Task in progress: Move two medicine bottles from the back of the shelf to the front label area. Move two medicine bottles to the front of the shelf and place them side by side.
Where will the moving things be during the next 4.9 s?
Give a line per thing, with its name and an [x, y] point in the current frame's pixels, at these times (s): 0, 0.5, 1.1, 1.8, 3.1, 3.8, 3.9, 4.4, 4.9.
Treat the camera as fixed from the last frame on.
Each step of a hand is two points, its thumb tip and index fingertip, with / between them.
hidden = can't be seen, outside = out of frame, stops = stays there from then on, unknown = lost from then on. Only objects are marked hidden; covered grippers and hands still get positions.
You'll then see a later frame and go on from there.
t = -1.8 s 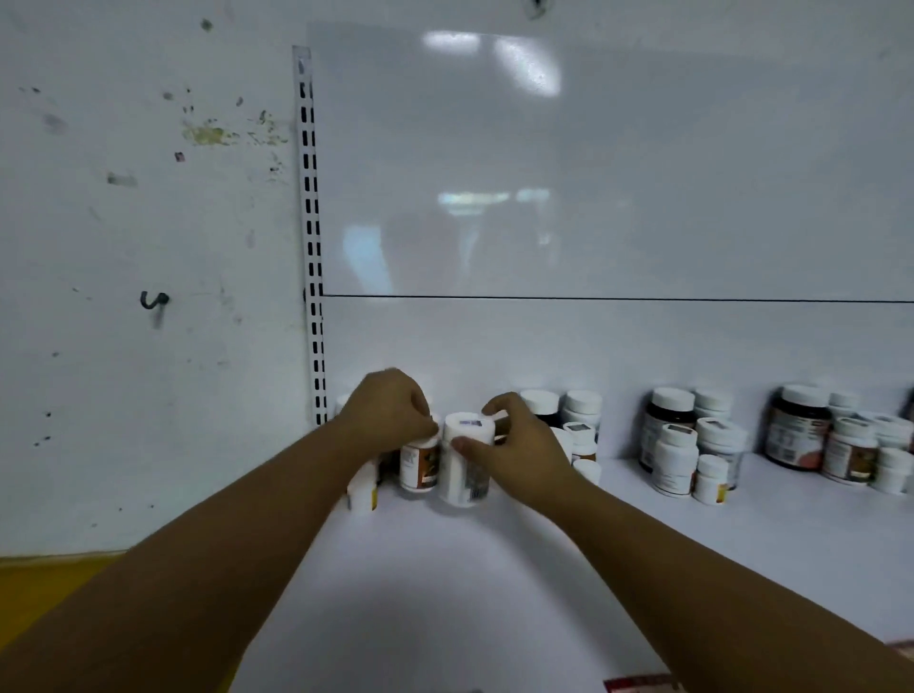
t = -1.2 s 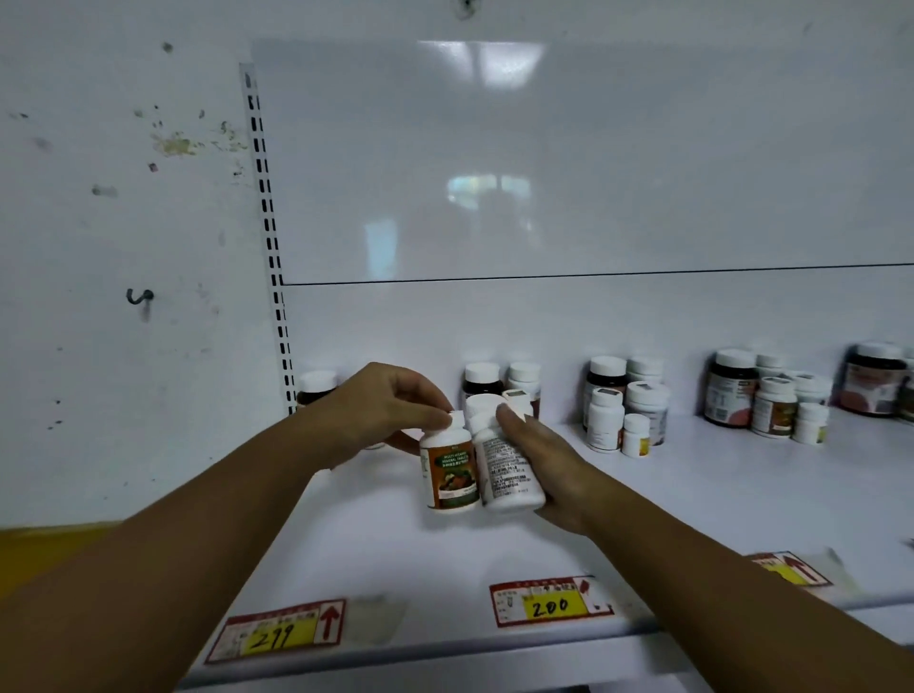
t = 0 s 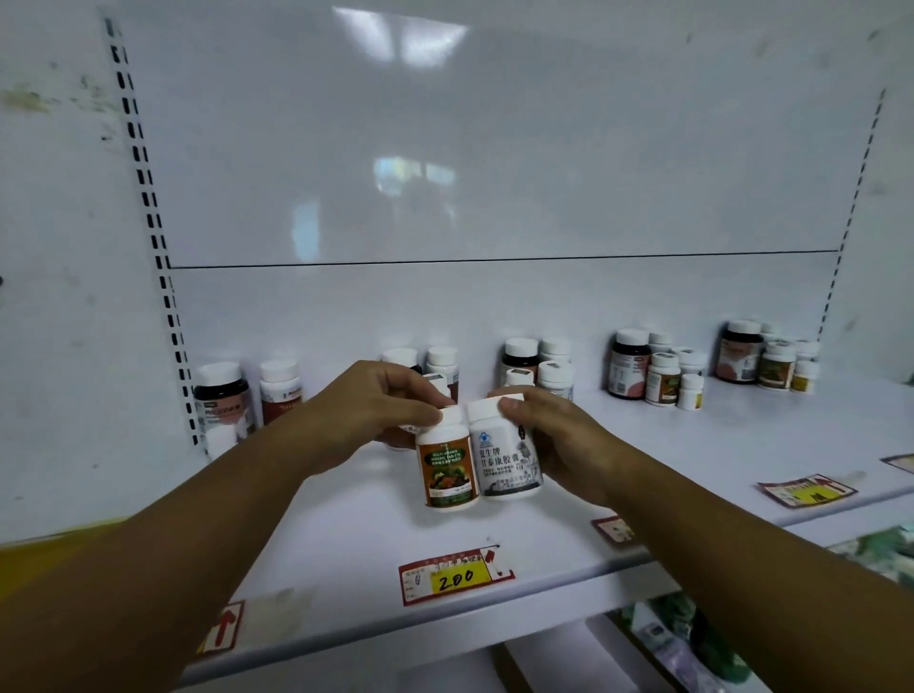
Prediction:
white bottle with orange and green label: [446, 460] [588, 453] [589, 474] [594, 479] stops
wide white bottle with grey label: [504, 447] [637, 444] [650, 447] [753, 432] hidden hidden hidden hidden hidden
small white bottle with yellow label: [221, 442] [221, 442] [221, 442] [221, 442] [221, 442] [229, 447] [232, 443] [330, 433] [355, 435]
tall white bottle with red label: [281, 391] [281, 391] [281, 391] [281, 391] [281, 391] [275, 404] [283, 410] [370, 433] [414, 495]
left hand: [435, 415]/[448, 406] [580, 414]/[598, 406] [590, 442]/[600, 429] [599, 399]/[602, 402] [225, 415]/[228, 405] [226, 435]/[228, 419] [224, 431]/[232, 416] [320, 414]/[347, 402] [342, 414]/[368, 401]
right hand: [502, 409]/[482, 403] [632, 407]/[614, 396] [644, 412]/[630, 400] [764, 416]/[741, 388] [319, 428]/[315, 396] [260, 394]/[281, 377] [268, 397]/[288, 377] [363, 399]/[366, 385] [396, 476]/[399, 435]

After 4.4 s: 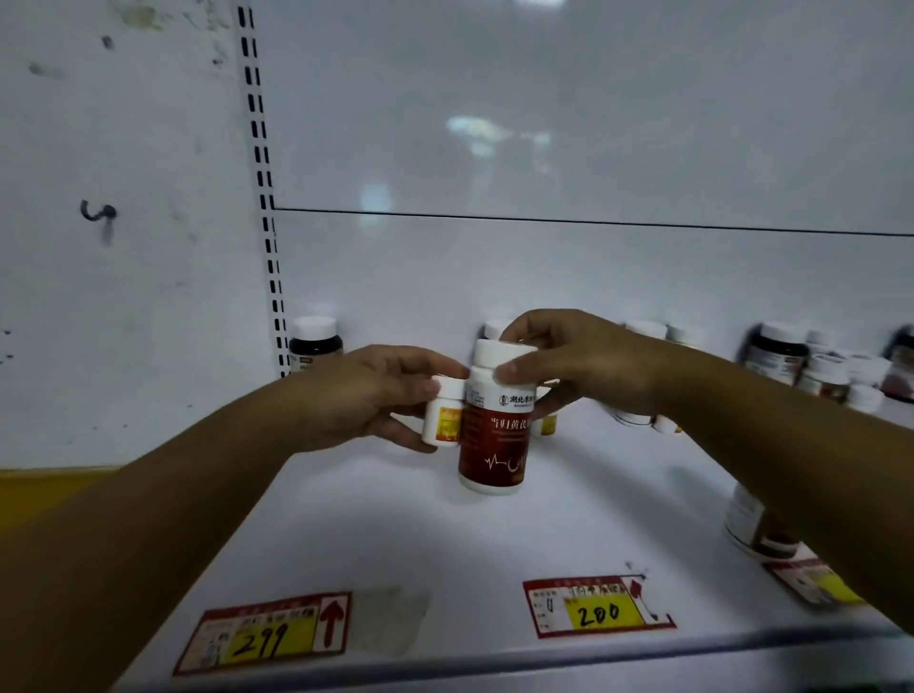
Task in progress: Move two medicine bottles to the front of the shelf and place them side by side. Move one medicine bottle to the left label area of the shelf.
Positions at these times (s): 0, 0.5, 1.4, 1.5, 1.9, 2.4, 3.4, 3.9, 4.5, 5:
small white bottle with yellow label: [446, 412] [481, 419] [625, 309] [662, 308] outside outside outside outside hidden hidden
tall white bottle with red label: [497, 419] [550, 502] [558, 504] stops
left hand: [434, 388]/[464, 377] [465, 392]/[496, 380] [622, 277]/[644, 266] [655, 279]/[675, 267] outside outside outside outside [675, 384]/[572, 347] [431, 352]/[399, 351]
right hand: [497, 378]/[493, 360] [540, 480]/[537, 427] [616, 331]/[607, 306] [652, 333]/[634, 306] outside outside outside outside [889, 497]/[739, 392] [563, 353]/[509, 314]

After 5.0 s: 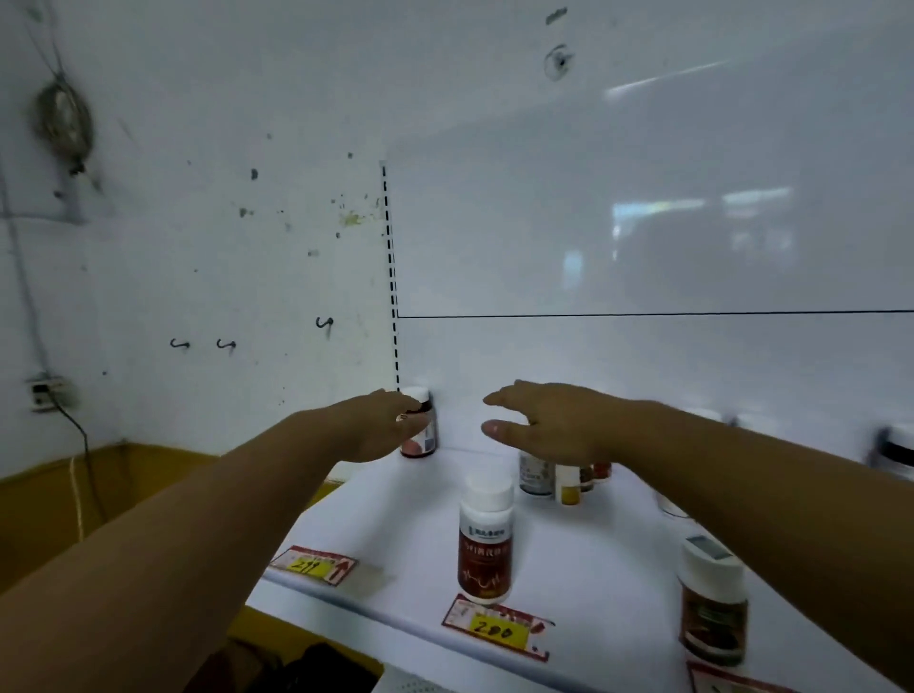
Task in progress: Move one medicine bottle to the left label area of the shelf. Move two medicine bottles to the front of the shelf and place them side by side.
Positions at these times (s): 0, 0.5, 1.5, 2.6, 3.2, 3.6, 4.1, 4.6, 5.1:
dark bottle with pink label and white cap: [418, 424] [418, 424] [391, 439] [334, 495] [332, 513] [332, 513] [332, 513] hidden hidden
wide white bottle with grey label: [537, 472] [537, 472] [537, 472] [537, 472] [537, 472] [537, 472] [540, 461] [547, 396] [615, 415]
white bottle with orange and green label: [580, 454] [580, 454] [580, 454] [580, 454] [580, 454] [580, 454] [577, 457] [600, 406] [693, 427]
left hand: [426, 414]/[422, 413] [405, 385]/[411, 373] [378, 398]/[379, 393] [319, 459]/[326, 439] [408, 363]/[411, 372] [529, 415]/[532, 400] [544, 451]/[538, 432] [558, 367]/[546, 356] [635, 377]/[641, 374]
right hand: [480, 421]/[479, 393] [426, 390]/[436, 377] [361, 410]/[380, 380] [307, 472]/[317, 442] [446, 375]/[457, 358] [587, 414]/[582, 395] [566, 443]/[564, 433] [585, 377]/[594, 366] [655, 373]/[672, 379]

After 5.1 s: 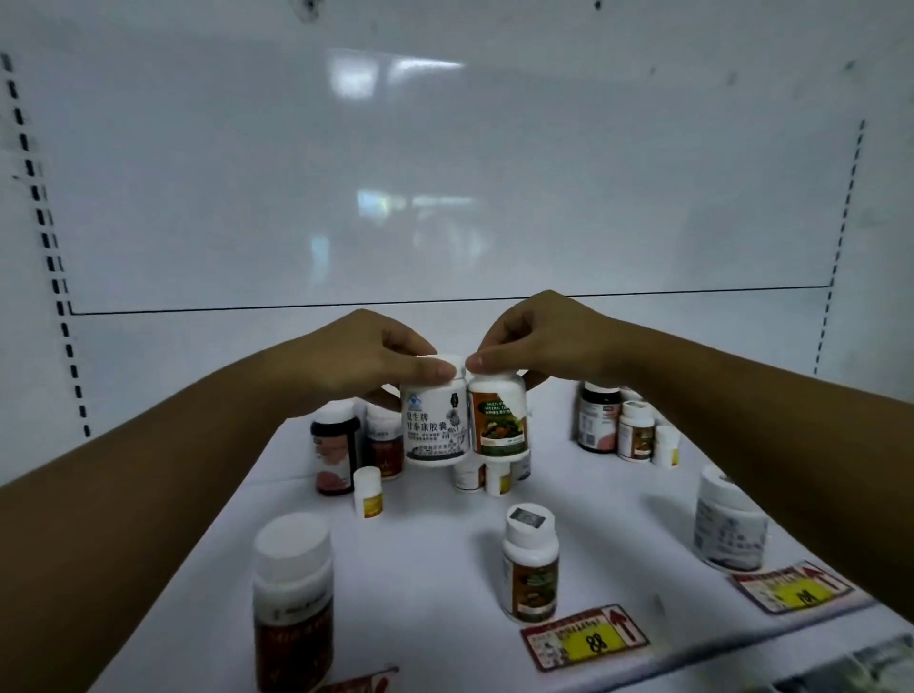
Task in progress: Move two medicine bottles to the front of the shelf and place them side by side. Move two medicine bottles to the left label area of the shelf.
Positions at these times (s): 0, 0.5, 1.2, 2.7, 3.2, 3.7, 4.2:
wide white bottle with grey label: [434, 412] [544, 402] [545, 423] [807, 505] [797, 501] hidden hidden
white bottle with orange and green label: [498, 409] [619, 451] [587, 553] stops
left hand: [451, 368]/[448, 364] [552, 364]/[532, 355] [548, 382]/[533, 378] [698, 424]/[676, 432] [504, 388]/[484, 391] [332, 407]/[337, 377] [350, 425]/[339, 407]
right hand: [466, 361]/[475, 365] [591, 411]/[595, 401] [565, 540]/[568, 501] [798, 513]/[742, 462] [595, 410]/[559, 384] [400, 416]/[389, 386] [364, 415]/[381, 399]

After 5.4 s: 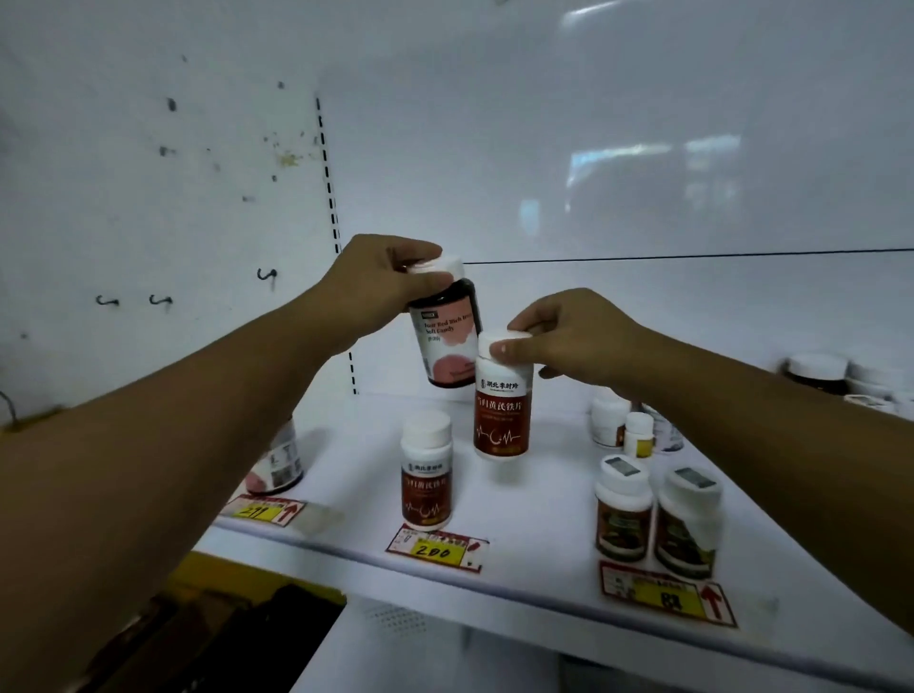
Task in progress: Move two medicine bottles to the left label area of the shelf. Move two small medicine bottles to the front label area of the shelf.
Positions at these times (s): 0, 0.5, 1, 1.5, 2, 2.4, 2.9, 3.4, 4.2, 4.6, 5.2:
dark bottle with pink label and white cap: [446, 323] [390, 343] [326, 381] [279, 430] [284, 445] [295, 441] hidden hidden hidden hidden hidden
tall white bottle with red label: [503, 396] [479, 475] [480, 492] stops
small white bottle with yellow label: [511, 419] [511, 419] [511, 419] [511, 419] [511, 419] [511, 419] [511, 419] [512, 421] [771, 386] outside outside
small white bottle with yellow label: [638, 434] [638, 434] [638, 434] [638, 434] [638, 434] [638, 434] [638, 434] [638, 436] [820, 385] outside outside
left hand: [447, 276]/[440, 248] [402, 298]/[402, 274] [355, 341]/[364, 299] [280, 370]/[294, 349] [278, 389]/[280, 388] [373, 332]/[375, 326] [496, 393]/[516, 379] [514, 415]/[524, 403] [764, 362]/[787, 350] outside outside
right hand: [489, 348]/[506, 337] [465, 443]/[477, 420] [348, 371]/[379, 319] [294, 425]/[326, 392] [301, 440]/[330, 401] [455, 331]/[470, 313] [635, 400]/[629, 390] [642, 426]/[639, 420] [819, 372]/[808, 351] outside outside

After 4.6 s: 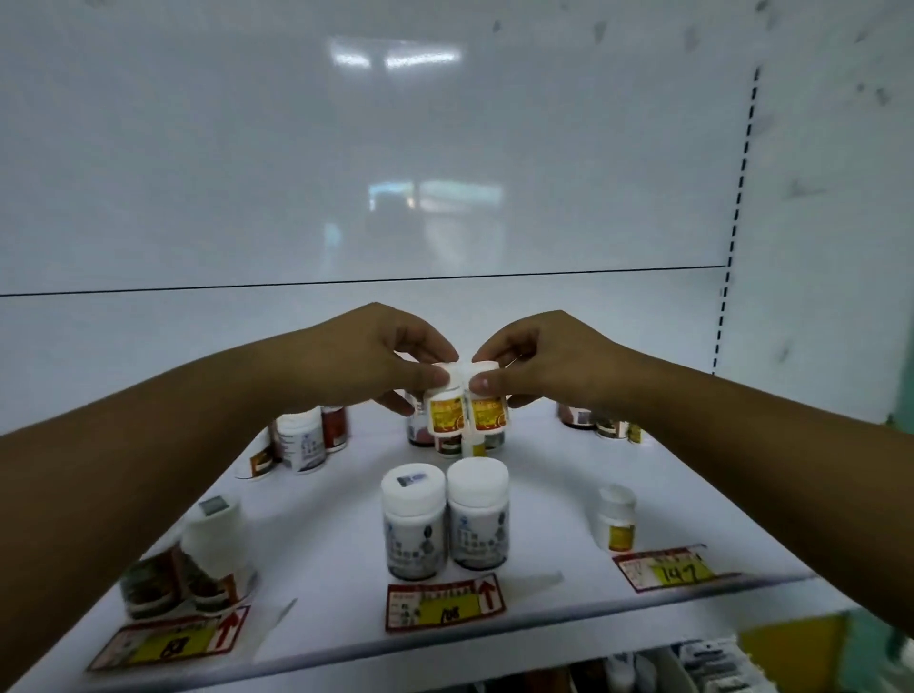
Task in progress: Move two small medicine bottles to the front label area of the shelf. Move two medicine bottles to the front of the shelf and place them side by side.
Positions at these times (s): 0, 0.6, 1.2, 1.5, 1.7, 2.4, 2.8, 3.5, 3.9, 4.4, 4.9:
small white bottle with yellow label: [446, 402] [599, 421] [601, 463] [611, 482] [611, 488] hidden hidden hidden hidden hidden hidden
small white bottle with yellow label: [486, 399] [649, 436] [646, 514] [648, 515] [644, 516] hidden hidden hidden hidden hidden hidden
white bottle with orange and green label: [257, 454] [257, 454] [257, 454] [257, 454] [257, 454] [257, 454] [257, 454] [253, 447] [264, 419] [192, 477] [189, 495]
wide white bottle with grey label: [301, 439] [301, 439] [301, 439] [301, 439] [301, 439] [301, 439] [301, 439] [300, 441] [331, 386] [297, 429] [321, 443]
left hand: [447, 377]/[464, 362] [588, 402]/[598, 382] [598, 453]/[590, 435] [608, 474]/[605, 464] [619, 465]/[607, 462] [270, 401]/[264, 388] [213, 424]/[243, 392] [267, 425]/[268, 411] [239, 393]/[273, 375] [180, 462]/[223, 439] [166, 493]/[207, 477]
right hand: [468, 386]/[468, 366] [641, 433]/[636, 410] [636, 517]/[633, 484] [637, 518]/[646, 489] [639, 520]/[631, 485] [421, 399]/[407, 383] [299, 431]/[289, 401] [275, 428]/[292, 406] [303, 352]/[317, 348] [259, 403]/[287, 393] [280, 418]/[303, 401]

